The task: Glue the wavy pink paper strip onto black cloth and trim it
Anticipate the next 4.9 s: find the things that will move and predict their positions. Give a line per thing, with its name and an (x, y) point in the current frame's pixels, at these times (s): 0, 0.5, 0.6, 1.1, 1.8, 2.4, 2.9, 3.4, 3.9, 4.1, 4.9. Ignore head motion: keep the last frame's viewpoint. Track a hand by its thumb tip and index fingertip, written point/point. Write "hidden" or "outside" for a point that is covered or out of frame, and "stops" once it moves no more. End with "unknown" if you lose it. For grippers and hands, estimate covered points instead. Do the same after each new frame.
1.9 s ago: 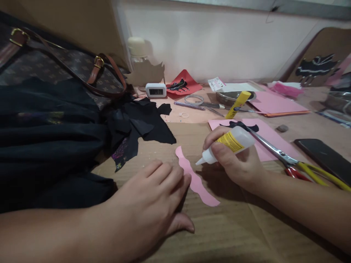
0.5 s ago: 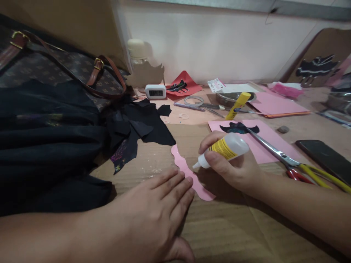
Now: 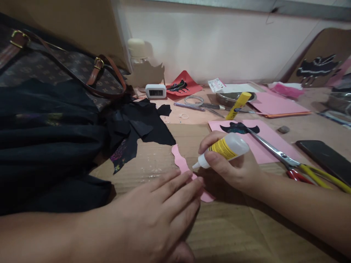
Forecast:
wavy pink paper strip: (189, 172) (176, 173) (181, 179) (182, 178) (181, 178) (181, 179) (181, 178) (184, 180) (180, 179) stops
glue bottle with yellow label: (223, 150) (222, 149) (221, 149) (217, 160) (206, 164) (208, 163) (209, 164) (211, 166) (216, 160) (212, 164) (219, 164)
left hand: (199, 257)/(200, 197) (190, 237)/(196, 198) (182, 228)/(199, 207) (196, 260)/(180, 203) (203, 260)/(181, 200) (202, 259)/(183, 199) (202, 257)/(185, 197) (191, 241)/(177, 193) (195, 241)/(183, 195) (197, 247)/(183, 199) (195, 244)/(185, 189)
right hand: (198, 154)/(203, 157) (197, 155)/(202, 157) (197, 157)/(203, 158) (192, 170)/(198, 168) (181, 173)/(191, 174) (184, 170)/(191, 170) (183, 171)/(192, 174) (187, 175)/(194, 175) (190, 166)/(198, 167) (185, 173)/(194, 173) (190, 173)/(198, 177)

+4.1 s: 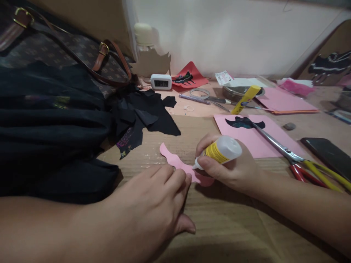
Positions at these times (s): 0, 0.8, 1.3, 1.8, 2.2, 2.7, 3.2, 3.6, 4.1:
glue bottle with yellow label: (219, 152) (226, 152) (221, 155) (221, 157) (223, 157) (239, 154) (224, 156) (222, 156) (237, 135)
left hand: (200, 228)/(186, 186) (198, 226)/(188, 177) (196, 225)/(188, 178) (192, 222)/(189, 174) (189, 222)/(189, 178) (192, 222)/(190, 178) (190, 219)/(189, 178) (192, 221)/(189, 179) (193, 222)/(197, 182)
right hand: (191, 160)/(199, 161) (196, 160)/(204, 164) (194, 164)/(201, 168) (199, 163)/(209, 171) (199, 164)/(211, 170) (207, 160)/(220, 167) (200, 163)/(211, 170) (200, 163)/(214, 170) (219, 125)/(219, 143)

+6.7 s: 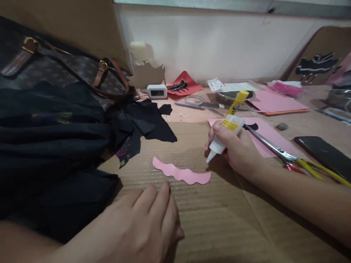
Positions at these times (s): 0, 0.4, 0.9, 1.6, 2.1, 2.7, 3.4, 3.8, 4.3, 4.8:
wavy pink paper strip: (180, 174) (186, 175) (198, 179) stops
glue bottle with yellow label: (225, 134) (218, 140) (221, 135) (229, 137) (204, 130) (201, 140) (201, 140) (199, 139) stops
left hand: (169, 224)/(174, 206) (187, 222)/(181, 184) (190, 213)/(181, 189) (197, 214)/(194, 179) (195, 213)/(193, 179) (193, 209)/(191, 179) (194, 207)/(189, 176) stops
right hand: (209, 124)/(211, 140) (204, 132)/(205, 146) (208, 126)/(206, 141) (204, 140)/(209, 141) (189, 124)/(195, 139) (182, 142)/(189, 151) (181, 141)/(191, 153) (181, 138)/(193, 149) (180, 139)/(192, 151) (181, 137)/(193, 148)

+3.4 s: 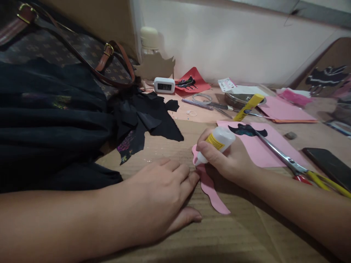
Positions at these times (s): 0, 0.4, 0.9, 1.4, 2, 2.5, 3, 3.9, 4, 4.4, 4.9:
glue bottle with yellow label: (216, 143) (214, 141) (215, 142) (215, 140) (214, 138) (215, 136) (215, 135) (222, 135) (219, 139) (216, 140) (217, 136)
right hand: (194, 142)/(202, 156) (194, 139)/(204, 151) (194, 139)/(204, 154) (194, 137)/(205, 150) (194, 135)/(204, 148) (196, 132)/(204, 146) (195, 131)/(203, 144) (205, 127)/(211, 143) (199, 135)/(206, 147) (196, 137)/(204, 148) (197, 132)/(207, 147)

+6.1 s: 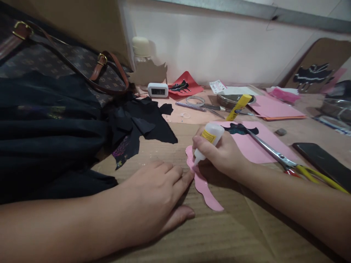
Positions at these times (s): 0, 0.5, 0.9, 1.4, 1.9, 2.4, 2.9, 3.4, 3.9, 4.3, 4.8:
glue bottle with yellow label: (208, 140) (207, 142) (207, 139) (222, 124) (225, 121) (210, 137) (207, 141) (209, 140) (216, 134) (210, 137) (208, 137)
right hand: (189, 137)/(199, 150) (187, 141)/(199, 151) (187, 138)/(199, 149) (213, 110)/(209, 131) (221, 103)/(214, 123) (193, 130)/(200, 145) (189, 138)/(200, 149) (188, 139)/(200, 149) (199, 126)/(205, 142) (191, 134)/(202, 147) (190, 133)/(199, 146)

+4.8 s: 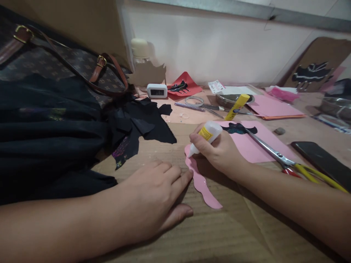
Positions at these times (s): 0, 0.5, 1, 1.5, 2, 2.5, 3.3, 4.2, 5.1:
wavy pink paper strip: (199, 180) (198, 177) (194, 173) stops
glue bottle with yellow label: (206, 137) (210, 133) (207, 137) (204, 138) (213, 127) (203, 137) (202, 141) (202, 144) (203, 147)
left hand: (191, 209)/(191, 175) (191, 205)/(191, 172) (187, 197)/(186, 168) (191, 213)/(198, 184) (196, 218)/(196, 183) (196, 218)/(195, 184) (194, 218)/(195, 184) stops
right hand: (188, 133)/(197, 146) (193, 126)/(199, 142) (188, 131)/(196, 144) (185, 134)/(194, 146) (203, 114)/(201, 134) (186, 135)/(193, 148) (183, 140)/(192, 152) (182, 146)/(190, 156) (182, 150)/(191, 159)

